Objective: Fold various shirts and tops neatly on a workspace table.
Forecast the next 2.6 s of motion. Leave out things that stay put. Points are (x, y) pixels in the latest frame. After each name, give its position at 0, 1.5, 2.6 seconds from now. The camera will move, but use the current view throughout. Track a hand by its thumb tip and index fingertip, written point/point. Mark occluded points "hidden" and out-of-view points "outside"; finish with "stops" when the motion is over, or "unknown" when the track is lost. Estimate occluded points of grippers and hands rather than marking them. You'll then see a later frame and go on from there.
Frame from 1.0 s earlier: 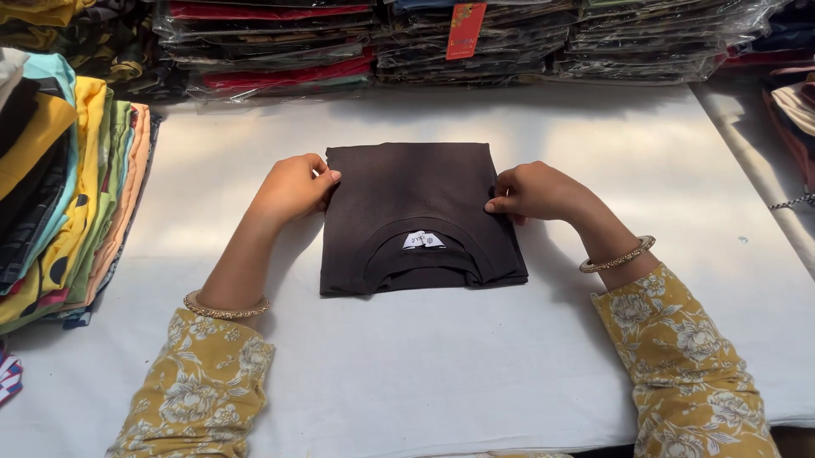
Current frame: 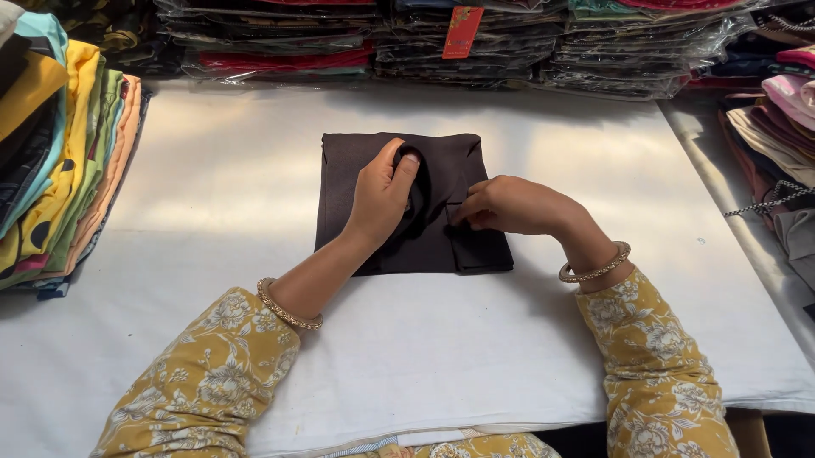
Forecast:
left hand: (415, 155)/(417, 170) (471, 263)/(477, 221) (356, 212)/(332, 221)
right hand: (476, 227)/(457, 222) (490, 168)/(483, 151) (426, 232)/(415, 201)

